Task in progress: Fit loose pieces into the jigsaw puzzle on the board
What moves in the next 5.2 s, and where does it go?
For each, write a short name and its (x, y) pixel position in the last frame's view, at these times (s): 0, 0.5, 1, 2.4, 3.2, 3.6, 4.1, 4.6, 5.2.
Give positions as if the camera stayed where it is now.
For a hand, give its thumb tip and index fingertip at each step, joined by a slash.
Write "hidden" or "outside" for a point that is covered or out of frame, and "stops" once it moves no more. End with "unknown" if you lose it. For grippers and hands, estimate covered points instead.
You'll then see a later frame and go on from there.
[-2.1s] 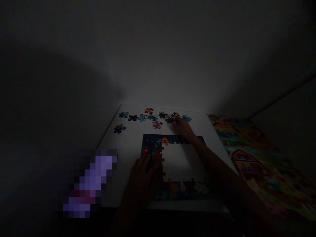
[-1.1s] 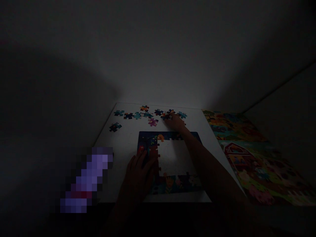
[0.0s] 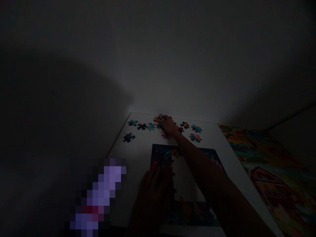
right hand: (159, 120)/(160, 117) (171, 121)/(167, 118) (186, 131)/(182, 129) (171, 126)/(174, 123) (179, 133)/(180, 127) (190, 129)/(186, 125) (192, 125)/(188, 122) (193, 125)/(188, 121) (178, 127)/(174, 125)

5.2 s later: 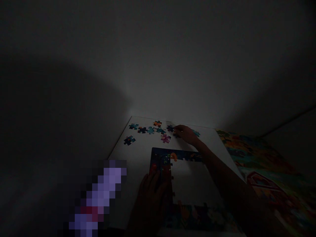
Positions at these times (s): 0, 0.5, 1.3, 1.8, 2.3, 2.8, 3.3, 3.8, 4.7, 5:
dark navy jigsaw piece: (142, 130) (142, 130) (144, 131) (159, 136) (168, 145) (173, 158) (177, 164) stops
right hand: (177, 131)/(173, 129) (144, 133)/(146, 127) (147, 133)/(150, 129) (162, 138)/(164, 133) (172, 149)/(170, 142) (177, 160)/(174, 153) (180, 164)/(176, 159) (180, 166)/(173, 159) (174, 170)/(173, 157) (173, 170)/(173, 156)

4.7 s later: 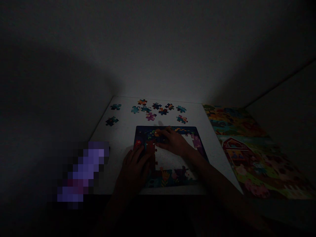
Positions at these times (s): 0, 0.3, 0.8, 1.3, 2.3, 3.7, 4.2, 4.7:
left hand: (146, 162)/(151, 154) (146, 162)/(151, 154) (147, 162)/(151, 154) (153, 146)/(156, 140) (154, 142)/(159, 134) (144, 150)/(152, 146) stops
right hand: (157, 144)/(156, 133) (157, 145)/(156, 132) (157, 145)/(156, 133) (165, 136)/(161, 135) (163, 136)/(162, 136) (162, 113)/(163, 109) (173, 109)/(173, 105) (163, 114)/(163, 111)

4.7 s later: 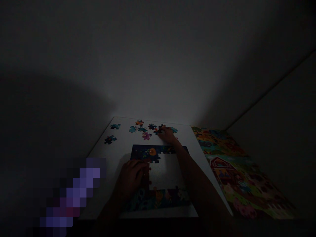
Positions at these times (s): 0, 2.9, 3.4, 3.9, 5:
blue jigsaw piece with orange patch: (157, 131) (157, 164) (156, 169) (154, 170) (153, 172)
right hand: (158, 134)/(158, 131) (160, 164)/(156, 158) (158, 168)/(152, 164) (156, 169)/(148, 166) (153, 174)/(147, 168)

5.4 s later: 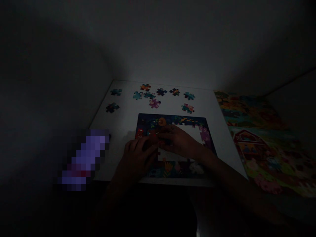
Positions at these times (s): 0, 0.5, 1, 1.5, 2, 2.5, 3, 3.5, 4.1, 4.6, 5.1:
left hand: (154, 153)/(159, 145) (154, 153)/(159, 144) (154, 154)/(158, 145) (154, 154)/(158, 145) (154, 154)/(159, 145) (150, 152)/(155, 146) (148, 152)/(154, 146) stops
right hand: (160, 146)/(154, 139) (167, 134)/(165, 136) (165, 136)/(164, 137) (167, 135)/(164, 136) (163, 140)/(157, 140) (186, 113)/(182, 110) (184, 114)/(183, 110) (183, 112)/(181, 111) (180, 108)/(178, 109) (154, 101)/(154, 101) (151, 92)/(150, 90)

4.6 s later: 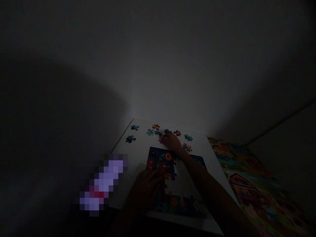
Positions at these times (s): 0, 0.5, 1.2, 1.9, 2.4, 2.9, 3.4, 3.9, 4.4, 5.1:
orange and teal jigsaw piece: (156, 127) (156, 127) (156, 127) (158, 127) (163, 130) (171, 155) (170, 158) (168, 165) (170, 176) (170, 178)
left hand: (157, 183)/(163, 178) (158, 184)/(164, 177) (157, 183)/(163, 177) (157, 183)/(163, 177) (159, 186)/(164, 181) (165, 197)/(165, 180) (163, 194)/(164, 180) (162, 190)/(165, 179) stops
right hand: (164, 138)/(163, 138) (161, 131)/(160, 129) (155, 127)/(159, 125) (156, 127)/(161, 126) (164, 129)/(166, 125) (173, 156)/(171, 145) (175, 161)/(170, 154) (173, 164)/(170, 161) (175, 174)/(171, 173) (177, 181)/(167, 169)

